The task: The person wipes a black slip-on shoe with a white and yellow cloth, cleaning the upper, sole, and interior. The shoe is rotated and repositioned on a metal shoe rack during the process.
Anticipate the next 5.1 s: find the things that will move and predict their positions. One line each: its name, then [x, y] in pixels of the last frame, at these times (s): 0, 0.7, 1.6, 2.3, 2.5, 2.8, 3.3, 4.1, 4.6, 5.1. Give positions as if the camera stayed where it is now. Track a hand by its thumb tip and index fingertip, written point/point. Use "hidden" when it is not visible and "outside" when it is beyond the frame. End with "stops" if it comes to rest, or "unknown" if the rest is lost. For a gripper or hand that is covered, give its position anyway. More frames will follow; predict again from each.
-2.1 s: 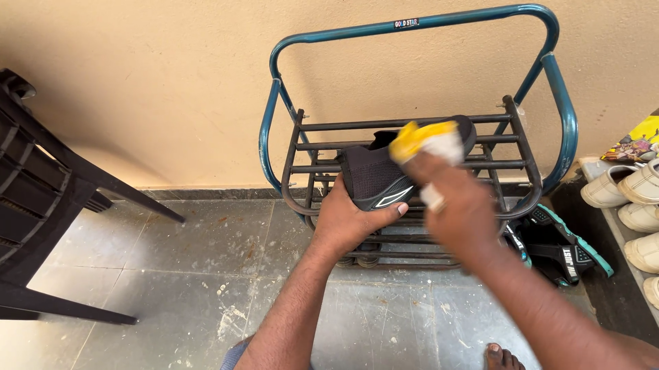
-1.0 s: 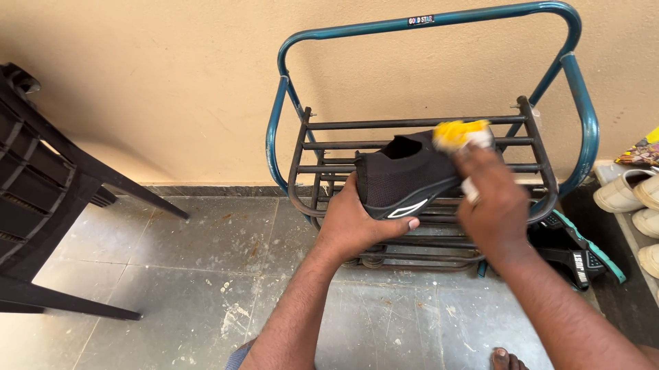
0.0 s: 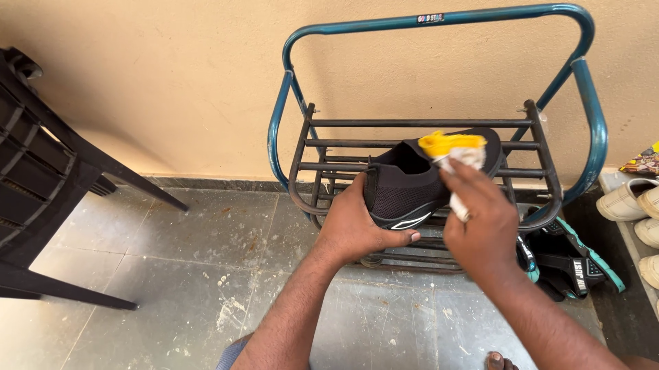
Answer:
black slip-on shoe: [427, 177] [436, 183] [444, 200] [447, 207] [451, 211] [449, 213] [451, 194] [446, 206] [446, 205] [448, 195]
white and yellow cloth: [454, 153] [465, 142] [474, 137] [495, 145] [504, 152] [488, 152] [468, 150] [453, 171] [465, 170] [450, 222]
left hand: [418, 240]/[380, 181] [404, 245]/[391, 174] [375, 208]/[416, 181] [395, 219]/[424, 191] [398, 220]/[427, 195] [401, 224]/[423, 196] [396, 242]/[422, 195] [394, 266]/[425, 206] [395, 269]/[425, 209] [394, 266]/[420, 203]
right hand: [463, 204]/[448, 172] [483, 192]/[462, 152] [503, 185]/[474, 151] [519, 194]/[492, 156] [516, 207]/[490, 165] [506, 209]/[481, 164] [498, 204]/[462, 163] [450, 184]/[453, 154] [460, 182]/[473, 171] [440, 235]/[450, 225]

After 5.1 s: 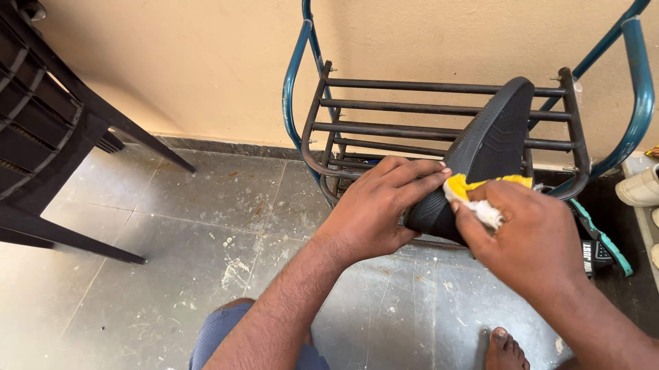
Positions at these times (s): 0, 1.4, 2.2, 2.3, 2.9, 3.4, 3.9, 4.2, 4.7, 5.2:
black slip-on shoe: [482, 164] [488, 168] [481, 173] [479, 170] [497, 174] [490, 184] [486, 187] [496, 183] [492, 191] [499, 185]
white and yellow cloth: [478, 195] [479, 177] [499, 144] [481, 167] [525, 156] [513, 150] [506, 144] [478, 204] [509, 154] [558, 113]
left hand: [414, 239]/[450, 172] [421, 240]/[447, 178] [423, 242]/[452, 178] [414, 237]/[449, 180] [423, 243]/[458, 176] [422, 250]/[456, 182] [423, 251]/[458, 190] [419, 246]/[457, 197] [418, 247]/[461, 196] [416, 243]/[464, 191]
right hand: [466, 208]/[477, 198] [474, 193]/[483, 178] [499, 157]/[511, 140] [483, 185]/[495, 166] [521, 165]/[535, 149] [512, 159]/[519, 147] [509, 148]/[519, 143] [474, 217]/[481, 203] [508, 164]/[520, 155] [560, 105]/[558, 104]

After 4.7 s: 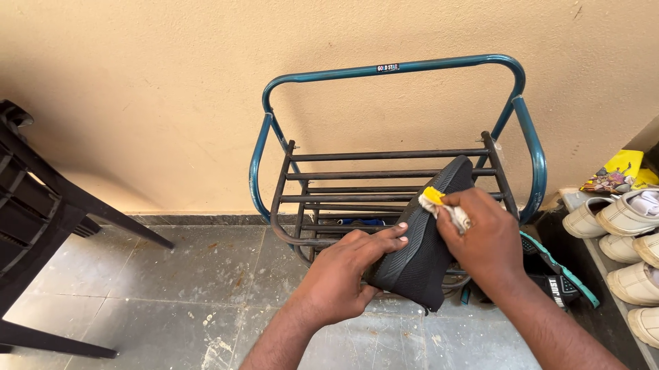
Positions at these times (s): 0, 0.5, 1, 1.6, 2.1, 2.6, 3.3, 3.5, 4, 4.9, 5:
black slip-on shoe: [427, 237] [432, 232] [426, 227] [425, 233] [428, 227] [428, 225] [427, 234] [425, 228] [434, 225] stops
white and yellow cloth: [440, 203] [477, 165] [480, 156] [441, 180] [473, 156] [424, 226] [462, 159] [435, 188] [416, 261] [409, 231] [417, 221]
left hand: [375, 294]/[403, 244] [373, 290]/[404, 240] [378, 292]/[399, 235] [373, 288]/[401, 236] [380, 288]/[399, 233] [369, 285]/[400, 233] [379, 287]/[405, 237] [375, 287]/[404, 233] [383, 282]/[401, 226] [386, 284]/[395, 227] [384, 285]/[392, 225]
right hand: [441, 212]/[449, 204] [476, 159]/[476, 158] [477, 155]/[480, 151] [447, 189]/[454, 182] [470, 165]/[479, 162] [425, 240]/[434, 224] [457, 168]/[465, 163] [433, 201]/[438, 189] [391, 288]/[396, 274] [415, 245]/[415, 231] [421, 233]/[422, 220]

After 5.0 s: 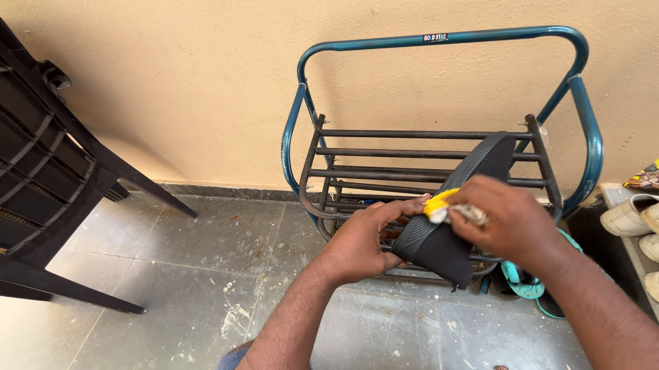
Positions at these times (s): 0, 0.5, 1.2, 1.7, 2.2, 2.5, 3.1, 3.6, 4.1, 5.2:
black slip-on shoe: [460, 209] [463, 213] [458, 214] [456, 204] [446, 185] [435, 183] [456, 194] [456, 212] [450, 230] [436, 220]
white and yellow cloth: [446, 207] [523, 137] [465, 181] [441, 249] [439, 231] [434, 215] [491, 174] [504, 176] [484, 173] [468, 178]
left hand: [407, 267]/[420, 208] [406, 270]/[431, 208] [402, 267]/[429, 207] [394, 257]/[418, 200] [405, 256]/[394, 189] [415, 242]/[394, 184] [439, 237]/[423, 207] [439, 269]/[420, 203] [417, 275]/[425, 210] [388, 262]/[406, 199]
right hand: [449, 219]/[451, 205] [526, 139]/[532, 137] [461, 201]/[462, 188] [427, 290]/[421, 273] [418, 262]/[420, 245] [416, 250]/[418, 232] [493, 181]/[504, 175] [499, 181]/[506, 175] [486, 184]/[487, 179] [471, 192]/[476, 183]

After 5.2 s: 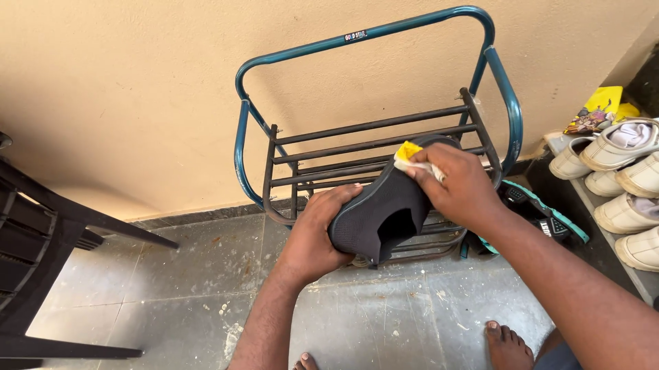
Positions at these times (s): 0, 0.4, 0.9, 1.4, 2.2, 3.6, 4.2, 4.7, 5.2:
white and yellow cloth: [414, 158] [425, 148] [430, 139] [391, 199] [451, 142] [451, 133] [425, 145] [410, 163] [403, 187]
left hand: [355, 252]/[358, 189] [363, 250]/[361, 189] [370, 252]/[366, 191] [370, 250]/[368, 188] [369, 250]/[374, 192] [372, 251]/[375, 191] [376, 250]/[380, 195] [373, 253]/[377, 195] [370, 252]/[372, 192]
right hand: [419, 171]/[422, 162] [424, 161]/[425, 155] [424, 152]/[429, 145] [374, 230]/[380, 218] [446, 143]/[452, 142] [446, 138]/[454, 136] [420, 155]/[423, 149] [407, 178]/[410, 173] [392, 206]/[406, 205]

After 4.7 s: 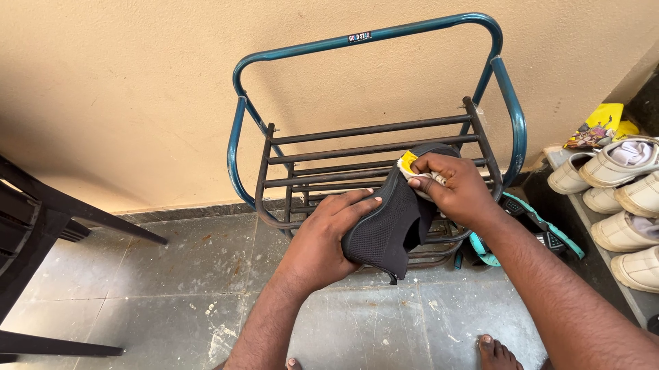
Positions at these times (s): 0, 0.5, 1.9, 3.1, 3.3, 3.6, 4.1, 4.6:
black slip-on shoe: [393, 214] [394, 207] [394, 207] [383, 197] [392, 195] [388, 207] [379, 200] [381, 180]
white and yellow cloth: [414, 168] [406, 193] [420, 165] [437, 150] [468, 132] [422, 151] [389, 198] [368, 197]
left hand: [372, 261]/[379, 201] [370, 260]/[375, 197] [364, 261]/[371, 194] [366, 251]/[352, 188] [368, 258]/[357, 190] [371, 262]/[365, 202] [375, 254]/[353, 193] [361, 222]/[353, 202]
right hand: [410, 183]/[413, 177] [394, 212]/[408, 212] [414, 178]/[417, 175] [441, 159]/[446, 152] [467, 133]/[474, 134] [417, 160]/[419, 156] [379, 195]/[373, 201] [361, 219]/[367, 211]

